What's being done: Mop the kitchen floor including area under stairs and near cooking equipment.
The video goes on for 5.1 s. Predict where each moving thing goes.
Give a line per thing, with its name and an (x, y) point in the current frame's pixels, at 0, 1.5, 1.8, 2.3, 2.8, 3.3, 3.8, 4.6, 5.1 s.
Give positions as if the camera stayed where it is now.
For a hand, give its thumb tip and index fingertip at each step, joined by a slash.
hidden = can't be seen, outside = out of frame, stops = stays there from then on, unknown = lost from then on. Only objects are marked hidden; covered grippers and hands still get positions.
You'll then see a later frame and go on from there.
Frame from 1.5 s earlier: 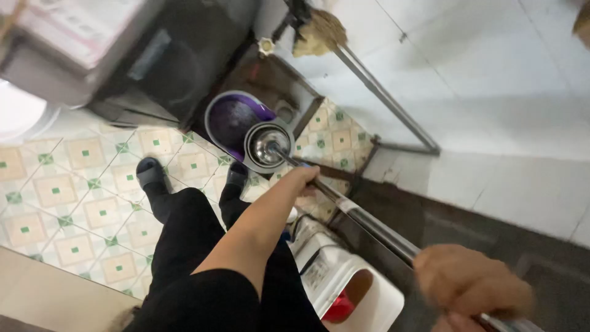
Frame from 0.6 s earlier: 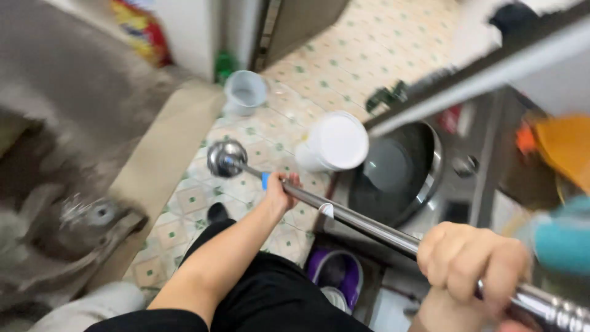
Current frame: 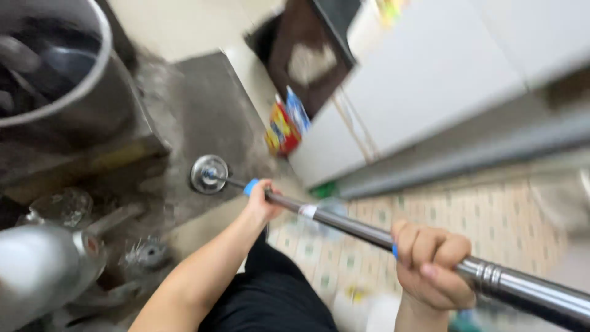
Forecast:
steel spin mop with blue grip and gray head: (312, 213) outside outside outside outside outside outside outside outside
left hand: (273, 179)/(271, 186) outside outside outside outside outside outside outside outside
right hand: (437, 258)/(445, 259) outside outside outside outside outside outside outside outside

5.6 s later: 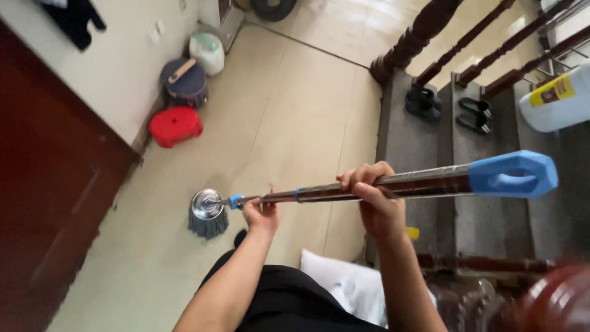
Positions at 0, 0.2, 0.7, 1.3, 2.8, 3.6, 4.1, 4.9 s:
steel spin mop with blue grip and gray head: (277, 197) (273, 121) outside outside outside outside outside (354, 18)
left hand: (256, 198)/(259, 194) (255, 140)/(257, 138) (287, 36)/(274, 19) outside outside (316, 20)/(317, 23) outside (337, 62)/(336, 61)
right hand: (357, 185)/(367, 185) (333, 90)/(342, 86) outside outside outside outside outside outside

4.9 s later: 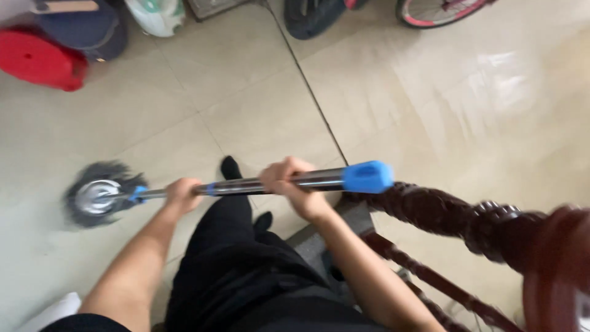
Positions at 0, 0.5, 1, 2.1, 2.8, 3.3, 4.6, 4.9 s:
steel spin mop with blue grip and gray head: (201, 190) (373, 201) (351, 232) (403, 266) outside outside outside outside
left hand: (202, 190)/(204, 188) (371, 182)/(372, 187) (350, 212)/(346, 217) (391, 246)/(394, 245) outside outside outside outside
right hand: (272, 182)/(289, 185) (514, 263)/(525, 283) (472, 301)/(484, 316) outside outside outside outside outside

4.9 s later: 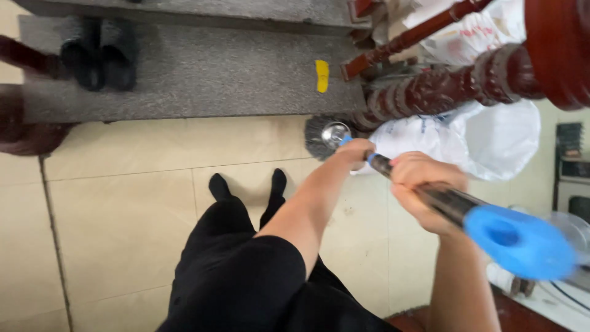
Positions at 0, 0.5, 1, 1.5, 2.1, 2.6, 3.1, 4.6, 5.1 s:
steel spin mop with blue grip and gray head: (367, 156) (252, 170) (226, 189) (403, 206) (240, 242) (275, 246) (396, 253) (406, 279) (242, 310)
left hand: (365, 158)/(371, 157) (252, 170)/(259, 165) (215, 181)/(219, 175) (386, 191)/(392, 187) (230, 215)/(236, 211) (262, 220)/(263, 217) (379, 228)/(387, 225) (388, 245)/(395, 244) (230, 266)/(239, 263)
right hand: (392, 187)/(407, 192) (351, 204)/(369, 204) (314, 218)/(324, 218) (459, 274)/(478, 279) (330, 301)/(344, 302) (372, 302)/(388, 304) outside outside outside

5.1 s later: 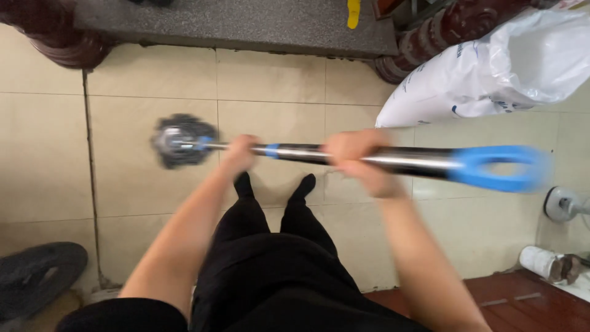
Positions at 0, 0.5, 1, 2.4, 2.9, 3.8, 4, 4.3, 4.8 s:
steel spin mop with blue grip and gray head: (259, 149) (325, 160) (452, 189) (477, 238) (443, 261) (462, 267) (533, 279) (537, 296) (393, 316)
left hand: (249, 151)/(258, 149) (307, 159)/(308, 158) (433, 182)/(440, 181) (447, 218)/(453, 217) (413, 238)/(417, 239) (422, 237)/(425, 234) (491, 251)/(495, 250) (494, 261)/(501, 260) (356, 267)/(361, 262)
right hand: (342, 166)/(359, 167) (446, 181)/(453, 179) (525, 245)/(547, 252) outside outside outside outside outside outside

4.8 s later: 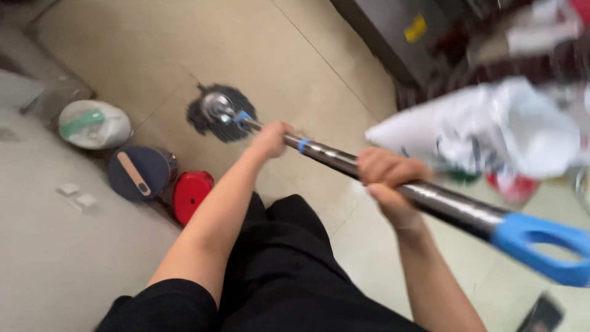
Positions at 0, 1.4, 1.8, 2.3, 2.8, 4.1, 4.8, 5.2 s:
steel spin mop with blue grip and gray head: (291, 141) (258, 138) (218, 90) (305, 167) (336, 265) outside outside outside
left hand: (280, 143)/(288, 141) (253, 128)/(253, 125) (211, 78)/(212, 77) (288, 141)/(289, 137) (313, 231)/(313, 229) (353, 303)/(356, 303) (292, 280)/(290, 278) outside
right hand: (369, 187)/(387, 189) (264, 73)/(272, 47) (266, 70)/(280, 46) (369, 128)/(376, 121) (364, 283)/(369, 279) outside outside outside

